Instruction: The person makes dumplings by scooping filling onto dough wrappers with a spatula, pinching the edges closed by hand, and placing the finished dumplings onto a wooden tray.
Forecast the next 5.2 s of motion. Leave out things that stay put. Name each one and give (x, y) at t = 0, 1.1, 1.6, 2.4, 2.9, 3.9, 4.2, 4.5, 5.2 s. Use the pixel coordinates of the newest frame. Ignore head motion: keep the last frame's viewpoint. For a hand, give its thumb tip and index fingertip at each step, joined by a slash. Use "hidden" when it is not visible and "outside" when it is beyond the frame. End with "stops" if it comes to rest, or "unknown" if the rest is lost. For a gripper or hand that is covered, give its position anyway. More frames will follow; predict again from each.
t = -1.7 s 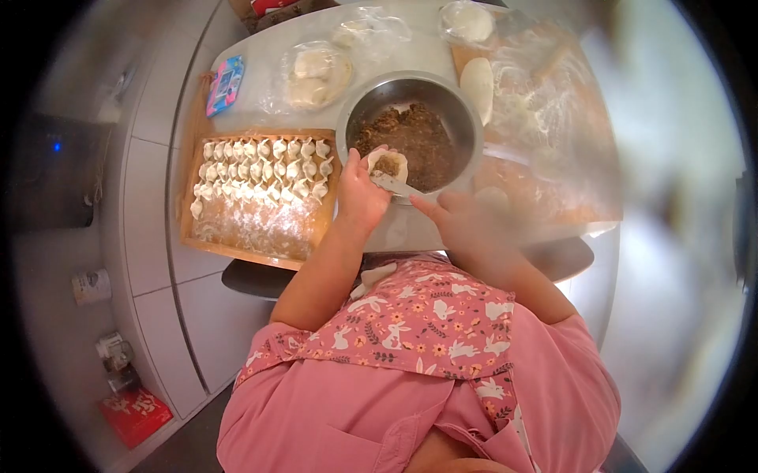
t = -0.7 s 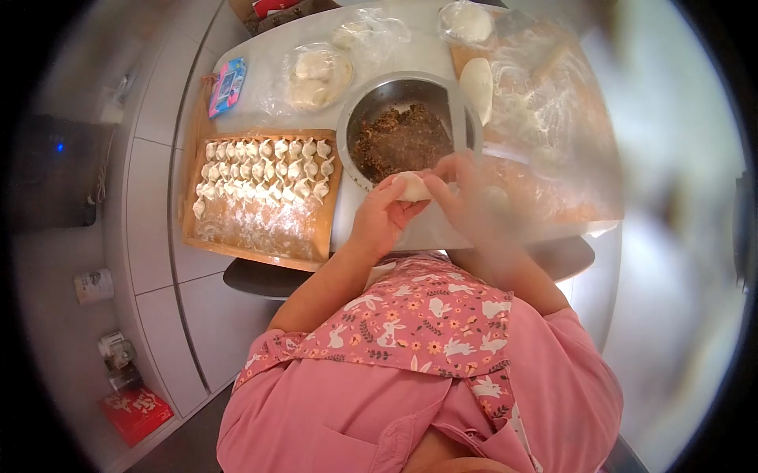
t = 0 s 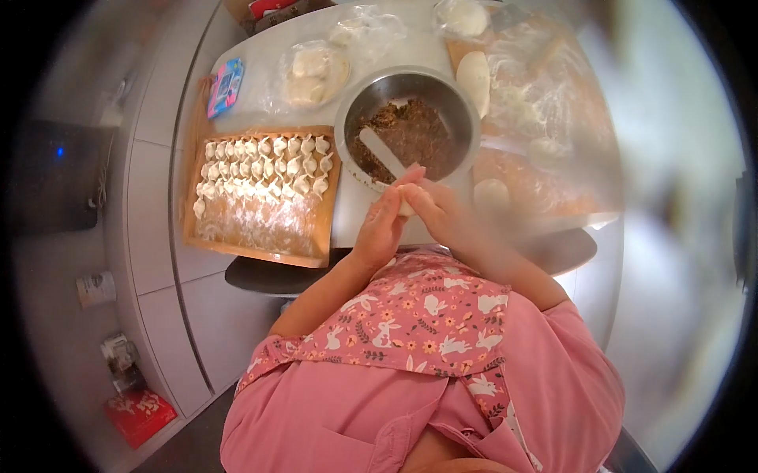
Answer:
flat metal filling spatula: (386, 156) (367, 153) (396, 127) (533, 162) (538, 156) (548, 146) (542, 135) (440, 152) (413, 172)
dumpling wrapper with filling: (406, 205) hidden (213, 212) (210, 209) stops
round dumpling wrapper: (490, 195) (490, 195) (490, 195) (490, 195) (489, 192) (491, 195) (491, 194) (433, 212) (374, 214)
left hand: (392, 189)/(421, 177) (367, 213)/(371, 202) (208, 209)/(206, 209) (224, 198)/(213, 195) (447, 222)/(457, 214) (464, 227)/(469, 222) (485, 202)/(490, 197) (439, 202)/(446, 192) (361, 206)/(366, 197)
right hand: (410, 194)/(398, 200) (369, 234)/(381, 206) (387, 177)/(393, 174) (504, 194)/(506, 190) (483, 223)/(486, 208) (521, 179)/(526, 176) (513, 183)/(515, 178) (468, 181)/(456, 156) (430, 170)/(425, 167)

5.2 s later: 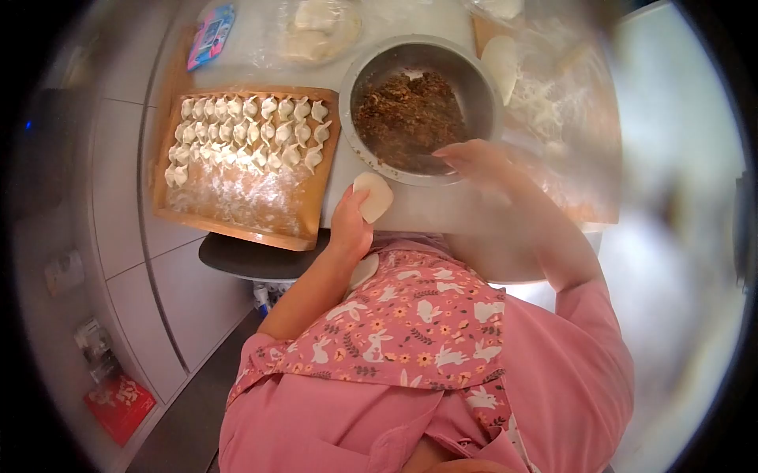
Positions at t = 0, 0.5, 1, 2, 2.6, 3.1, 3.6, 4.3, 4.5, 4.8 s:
flat metal filling spatula: (426, 158) (410, 142) (408, 128) (420, 123) (454, 101) (416, 125) (373, 159) (353, 145) (322, 134) (310, 136)
round dumpling wrapper: (372, 196) (344, 175) (385, 116) (388, 134) (408, 171) (430, 192) (415, 222) (399, 239) (366, 202) (321, 201)
left hand: (363, 190)/(367, 178) (325, 169)/(331, 156) (406, 116)/(391, 99) (345, 116)/(382, 103) (419, 168)/(427, 159) (406, 176)/(422, 163) (402, 200)/(435, 187) (377, 203)/(418, 183) (352, 191)/(389, 172) (329, 197)/(334, 182)
right hand: (447, 160)/(439, 154) (435, 146)/(421, 145) (448, 168)/(424, 140) (447, 187)/(423, 158) (428, 164)/(432, 159) (413, 207)/(415, 183) (418, 185)/(393, 203) (397, 207)/(381, 210) (370, 206)/(363, 196) (316, 239)/(324, 186)

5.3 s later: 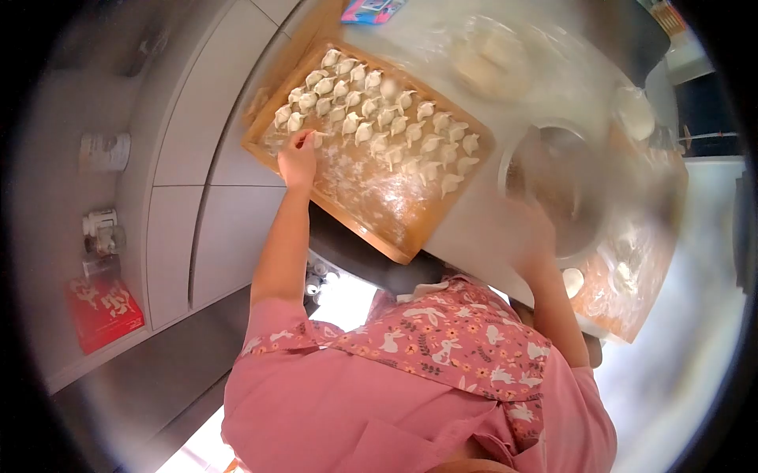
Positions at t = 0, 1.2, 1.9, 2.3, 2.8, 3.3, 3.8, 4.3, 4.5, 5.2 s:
flat metal filling spatula: (532, 171) (539, 168) (615, 276) (615, 268) (587, 246) (558, 236) (536, 228) (545, 217) (551, 221) (564, 233)
round dumpling wrapper: (571, 283) (571, 283) (571, 283) (571, 283) (512, 275) (462, 243) (478, 225) (464, 201) (501, 199) (517, 186)
left hand: (312, 138)/(313, 136) (301, 127)/(298, 123) (342, 139)/(335, 125) (485, 236)/(493, 227) (531, 254)/(549, 267) (475, 234)/(484, 230) (486, 213)/(495, 209) (470, 200)/(473, 192) (503, 190)/(517, 182) (542, 195)/(540, 190)
right hand: (491, 228)/(505, 206) (501, 223)/(510, 210) (588, 287)/(592, 280) (586, 281)/(589, 279) (560, 288)/(562, 279) (558, 229)/(550, 209) (551, 242)/(543, 234) (563, 237)/(551, 230) (568, 245)/(556, 237) (571, 286)/(576, 256)

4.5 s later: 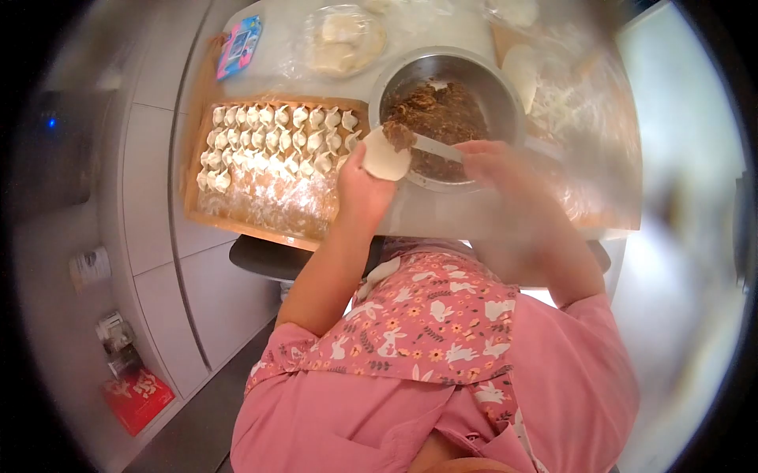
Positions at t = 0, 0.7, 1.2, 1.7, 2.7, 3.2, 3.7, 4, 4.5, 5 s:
flat metal filling spatula: (434, 147) (436, 149) (447, 150) (462, 150) (460, 129) (503, 117) (448, 142) (425, 160) (420, 169) (415, 156)
round dumpling wrapper: (386, 154) (398, 134) (408, 135) (414, 141) (439, 166) (456, 190) (453, 204) (434, 218) (439, 222) (441, 247)
left hand: (360, 145)/(378, 130) (403, 128)/(409, 124) (407, 134)/(412, 116) (408, 137)/(416, 120) (417, 142)/(458, 147) (458, 186)/(470, 183) (440, 197)/(461, 200) (443, 206)/(464, 205) (439, 205)/(463, 196) (443, 222)/(479, 207)
right hand: (465, 159)/(451, 158) (484, 198)/(464, 164) (483, 185)/(474, 158) (490, 187)/(485, 167) (465, 197)/(463, 188) (471, 187)/(478, 180) (443, 223)/(445, 201) (449, 218)/(439, 205) (460, 199)/(434, 209) (450, 233)/(446, 228)

